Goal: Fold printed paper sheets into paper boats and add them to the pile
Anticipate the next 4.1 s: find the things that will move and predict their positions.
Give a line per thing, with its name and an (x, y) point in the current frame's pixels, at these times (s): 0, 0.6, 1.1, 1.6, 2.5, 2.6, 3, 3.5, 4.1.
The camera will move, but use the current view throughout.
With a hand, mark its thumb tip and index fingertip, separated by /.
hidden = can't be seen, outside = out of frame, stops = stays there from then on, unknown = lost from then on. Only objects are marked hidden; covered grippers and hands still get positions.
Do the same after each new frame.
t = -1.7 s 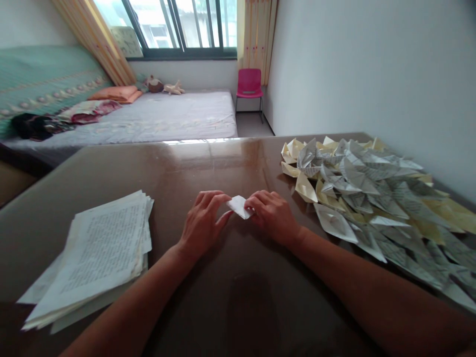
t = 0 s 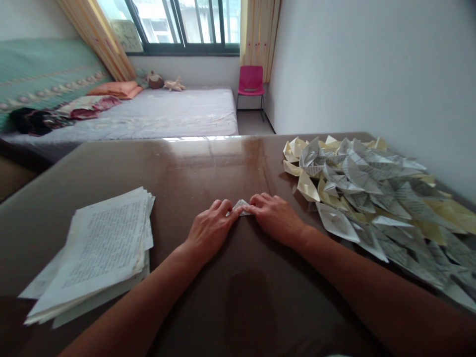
folded printed paper boat: (242, 207) (243, 207) (239, 206) (243, 209) (240, 217) stops
left hand: (233, 220)/(243, 211) (230, 220)/(235, 213) (236, 214)/(242, 198) (239, 218)/(248, 202) (233, 222)/(235, 220) (233, 224)/(235, 224) (243, 226)/(239, 221) (243, 228)/(242, 215) (240, 224)/(239, 201)
right hand: (253, 214)/(245, 209) (260, 219)/(257, 220) (245, 215)/(240, 197) (246, 218)/(239, 210) (252, 221)/(244, 219) (250, 223)/(244, 221) (244, 224)/(238, 212) (247, 222)/(238, 208) (245, 223)/(240, 203)

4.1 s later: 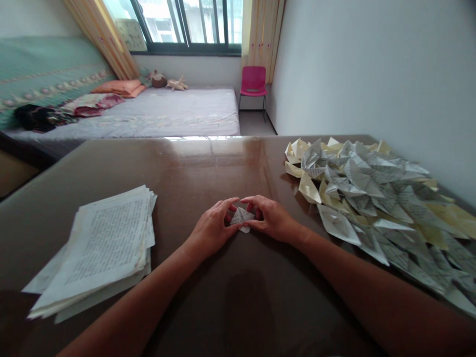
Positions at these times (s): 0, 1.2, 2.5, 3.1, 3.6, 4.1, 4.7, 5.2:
folded printed paper boat: (242, 217) (240, 202) (239, 205) (242, 212) (241, 211) (242, 212) (244, 216) (243, 212)
left hand: (241, 224)/(240, 201) (225, 199)/(224, 200) (233, 213)/(226, 215) (239, 220)/(236, 221) (238, 219)/(236, 222) (237, 217)/(227, 220) (241, 219)/(240, 215) (235, 215)/(234, 216)
right hand: (246, 224)/(241, 204) (256, 197)/(255, 198) (256, 200)/(255, 199) (248, 223)/(247, 218) (249, 218)/(248, 218) (253, 212)/(257, 211) (247, 216)/(247, 218) (252, 213)/(256, 212)

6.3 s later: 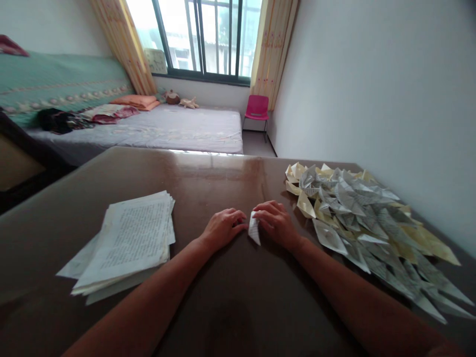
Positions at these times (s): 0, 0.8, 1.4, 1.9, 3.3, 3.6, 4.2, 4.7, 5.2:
folded printed paper boat: (254, 227) (253, 219) (254, 217) (255, 215) (361, 204) (453, 217) (423, 219) hidden hidden
left hand: (245, 227)/(246, 222) (247, 220)/(247, 219) (244, 223)/(247, 225) (246, 222)/(246, 225) (241, 217)/(243, 209) (241, 217)/(241, 214) (243, 249)/(247, 246) (159, 259)/(152, 235) (151, 252)/(148, 247)
right hand: (258, 220)/(253, 219) (259, 210)/(257, 211) (259, 218)/(256, 213) (256, 218)/(252, 209) (365, 216)/(362, 213) (460, 220)/(454, 223) (435, 219)/(429, 221) (374, 241)/(360, 228) (245, 259)/(240, 257)

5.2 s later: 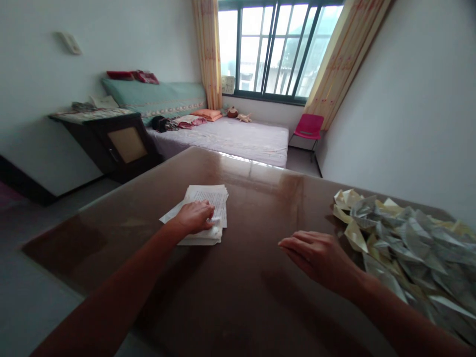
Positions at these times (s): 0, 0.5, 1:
printed paper sheet: (205, 208) (207, 207) (234, 206)
left hand: (212, 224)/(209, 220) (206, 217)/(206, 218) (233, 213)/(231, 214)
right hand: (288, 251)/(281, 250) (276, 245)/(272, 247) (286, 232)/(281, 223)

